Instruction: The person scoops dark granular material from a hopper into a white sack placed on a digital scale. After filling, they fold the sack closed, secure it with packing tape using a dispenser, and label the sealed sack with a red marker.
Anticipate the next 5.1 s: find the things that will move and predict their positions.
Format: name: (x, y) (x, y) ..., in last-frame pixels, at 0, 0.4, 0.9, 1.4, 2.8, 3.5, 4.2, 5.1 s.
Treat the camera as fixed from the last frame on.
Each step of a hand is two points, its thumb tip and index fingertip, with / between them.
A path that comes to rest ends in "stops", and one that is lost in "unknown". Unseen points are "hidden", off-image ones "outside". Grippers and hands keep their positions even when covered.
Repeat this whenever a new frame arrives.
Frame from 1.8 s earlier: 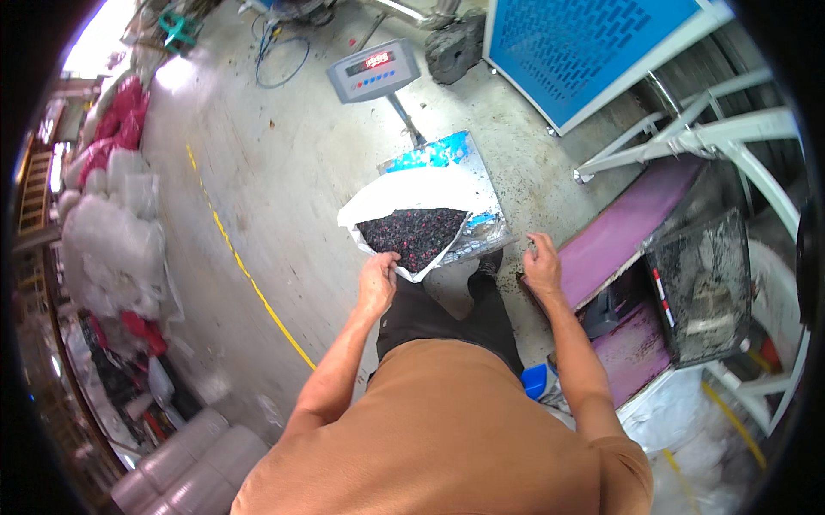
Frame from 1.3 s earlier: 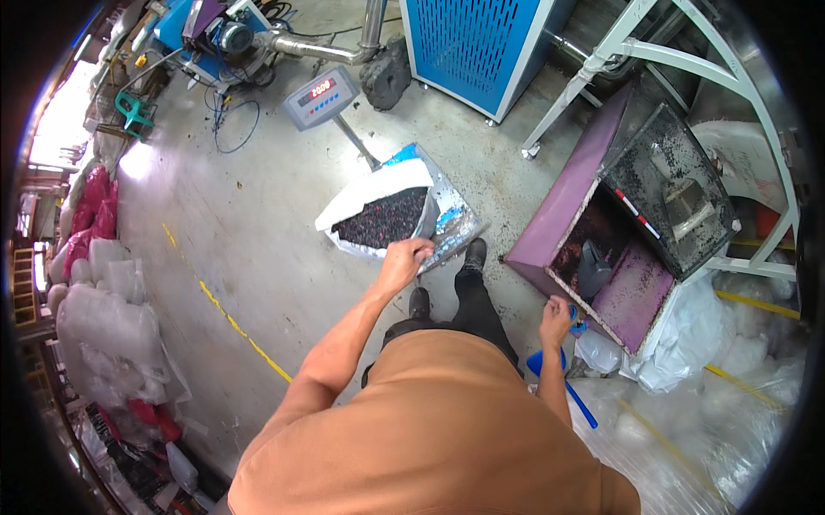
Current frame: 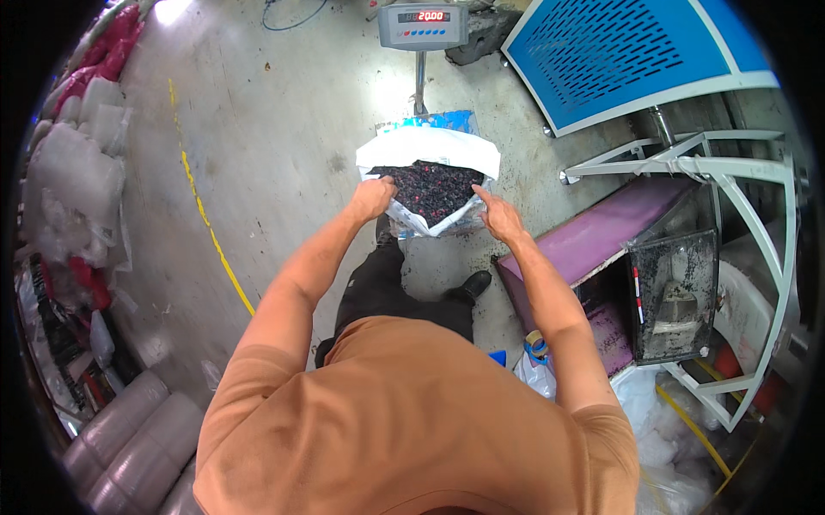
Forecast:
blue tape dispenser with packing tape: (536, 345) (536, 345) (536, 345) (536, 345) (536, 345) (536, 345) (536, 345) (500, 306)
left hand: (383, 203)/(391, 194) (376, 189)/(369, 189) (403, 220)/(406, 213) (417, 241)/(436, 216) (402, 178)/(407, 160) (418, 186)/(419, 188) (409, 181)/(408, 174) (401, 204)/(411, 173)
right hand: (484, 210)/(477, 191) (483, 197)/(490, 195) (448, 154)/(449, 160) (450, 171)/(447, 172) (453, 193)/(460, 193) (452, 196)/(458, 197) (481, 273)/(486, 272) (497, 310)/(492, 303)

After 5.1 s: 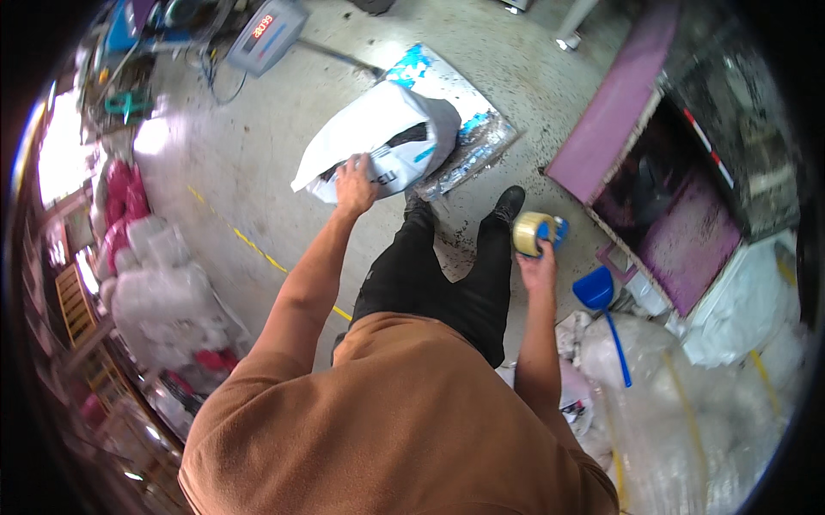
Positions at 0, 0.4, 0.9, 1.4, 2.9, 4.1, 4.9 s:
white printed sack of dark granules: (376, 142) (361, 150) (354, 149) (356, 144) (370, 152) (381, 156) (384, 156)
blue tape dispenser with packing tape: (538, 233) (347, 141) (331, 137) (329, 139) (324, 137) (382, 233) (481, 262)
left hand: (376, 187)/(365, 155) (376, 192)/(372, 162) (345, 169)/(354, 161) (343, 112)/(362, 118) (377, 174)/(349, 136) (404, 170)/(381, 132) (401, 166)/(376, 127)
right hand: (541, 238)/(537, 230) (367, 145)/(390, 128) (358, 149)/(374, 131) (359, 159)/(375, 136) (349, 150)/(355, 125) (412, 261)/(409, 227) (483, 272)/(489, 263)

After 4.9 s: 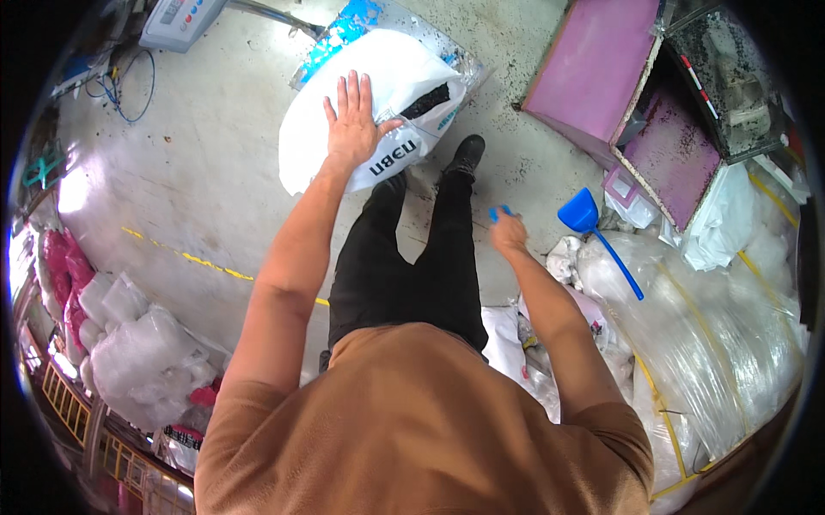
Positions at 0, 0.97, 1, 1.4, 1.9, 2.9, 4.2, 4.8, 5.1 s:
white printed sack of dark granules: (370, 111) (344, 116) (344, 116) (344, 116) (344, 116) (371, 111) (378, 109) (375, 103) (356, 110)
blue tape dispenser with packing tape: (500, 214) (610, 229) (615, 227) (602, 219) (606, 207) (523, 116) (536, 172) (526, 175) (543, 183)
left hand: (399, 119)/(362, 76) (381, 195)/(357, 183) (379, 197)/(357, 186) (418, 202)/(404, 196) (381, 220)/(370, 217) (431, 126)/(428, 119) (314, 153)/(304, 168) (372, 124)/(321, 145) (399, 120)/(316, 142)
right hand: (494, 222)/(496, 212) (603, 236)/(598, 232) (606, 234)/(601, 229) (599, 226)/(591, 217) (603, 212)/(596, 203) (539, 130)/(520, 112) (553, 179)/(539, 165) (539, 182)/(526, 168) (545, 193)/(532, 185)

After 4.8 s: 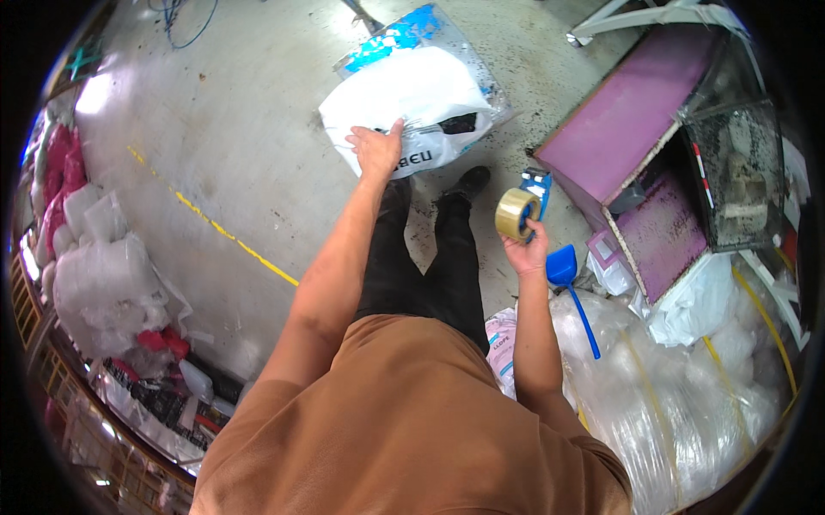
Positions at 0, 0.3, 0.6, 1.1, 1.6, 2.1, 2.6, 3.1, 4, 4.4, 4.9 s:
white printed sack of dark granules: (406, 109) (386, 110) (380, 104) (372, 105) (382, 112) (400, 118) (402, 114) (393, 115) (391, 112) (390, 111) (378, 108)
blue tape dispenser with packing tape: (522, 209) (530, 221) (572, 256) (593, 251) (603, 249) stops
left hand: (402, 125)/(350, 129) (426, 130)/(345, 125) (412, 142)/(337, 124) (406, 137)/(333, 119) (425, 140)/(345, 131) (445, 131)/(357, 128) (426, 111)/(358, 131) (436, 110)/(358, 121) (438, 120)/(358, 123) (440, 125)/(360, 120) (421, 117)/(343, 117)
right hand: (531, 220)/(523, 205) (534, 233)/(524, 223) (564, 259)/(556, 251) (590, 251)/(582, 245) (503, 144)/(514, 143) (459, 102)/(470, 90) (429, 125)/(442, 105) (455, 150)/(465, 124) (443, 121)/(446, 119) (444, 122)/(450, 119) (577, 248)/(557, 248)

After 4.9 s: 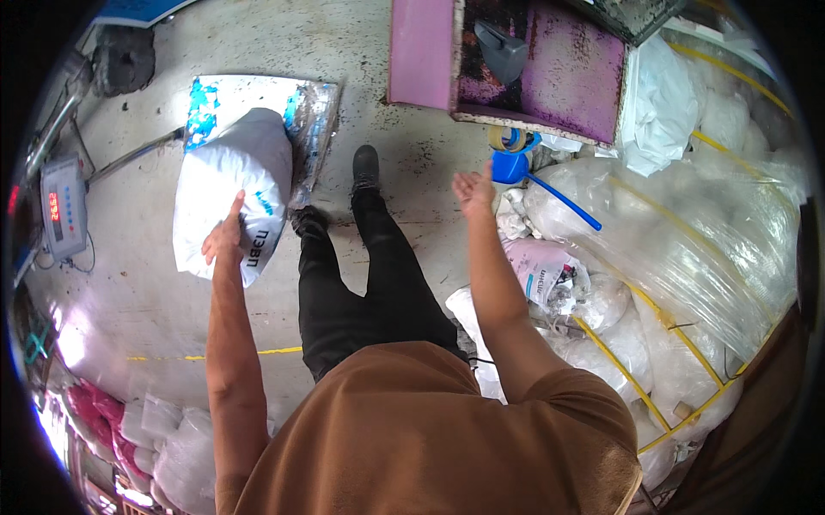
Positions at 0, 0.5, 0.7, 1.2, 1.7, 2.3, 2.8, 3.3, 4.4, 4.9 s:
white printed sack of dark granules: (233, 196) (234, 195) (229, 203) (221, 212) (224, 209) (229, 221) (226, 222) (228, 226) stops
blue tape dispenser with packing tape: (511, 138) (493, 150) (454, 171) (333, 241) (206, 249) (149, 229) (165, 251) (169, 283) (165, 272) (184, 266)
left hand: (241, 197)/(203, 248) (236, 199)/(206, 239) (241, 200)/(200, 252) (250, 181)/(209, 242) (249, 175)/(215, 229) (251, 186)/(215, 241) (244, 182)/(207, 234) (240, 184)/(204, 238) (238, 181)/(204, 235) (240, 177)/(205, 232)
right hand: (482, 159)/(469, 170) (491, 157)/(487, 154) (454, 176)/(440, 173) (354, 222)/(324, 238) (202, 247)/(216, 266) (151, 211)/(163, 222) (164, 243)/(165, 240) (161, 295)/(157, 278) (161, 290)/(163, 274) (186, 278)/(181, 266)

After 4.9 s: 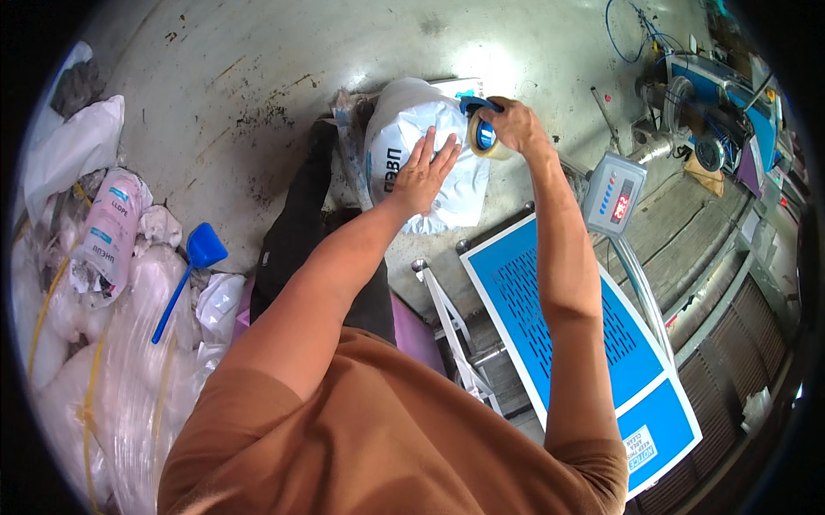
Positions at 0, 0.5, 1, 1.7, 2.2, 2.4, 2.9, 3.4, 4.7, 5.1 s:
white printed sack of dark granules: (424, 154) (427, 159) (428, 164) (431, 168) (435, 167) (433, 166) (435, 165) (423, 156) (421, 149) (431, 164)
blue tape dispenser with packing tape: (486, 126) (494, 140) (489, 153) (483, 218) (448, 262) (438, 228) (474, 275) (491, 171) (499, 157) (504, 194)
left hand: (426, 206)/(456, 149) (426, 204)/(457, 148) (425, 207)/(455, 143) (425, 201)/(452, 144) (419, 194)/(449, 138) (417, 193)/(447, 136) (421, 196)/(448, 139) (429, 203)/(455, 149) (437, 176)/(456, 152) (448, 171)/(455, 152)
right hand: (486, 107)/(490, 104) (492, 122)/(497, 114) (485, 161)/(500, 135) (472, 242)/(487, 211) (442, 280)/(452, 256) (436, 248)/(440, 231) (488, 276)/(480, 266) (520, 174)/(498, 161) (519, 141)/(505, 140) (530, 189)/(517, 182)

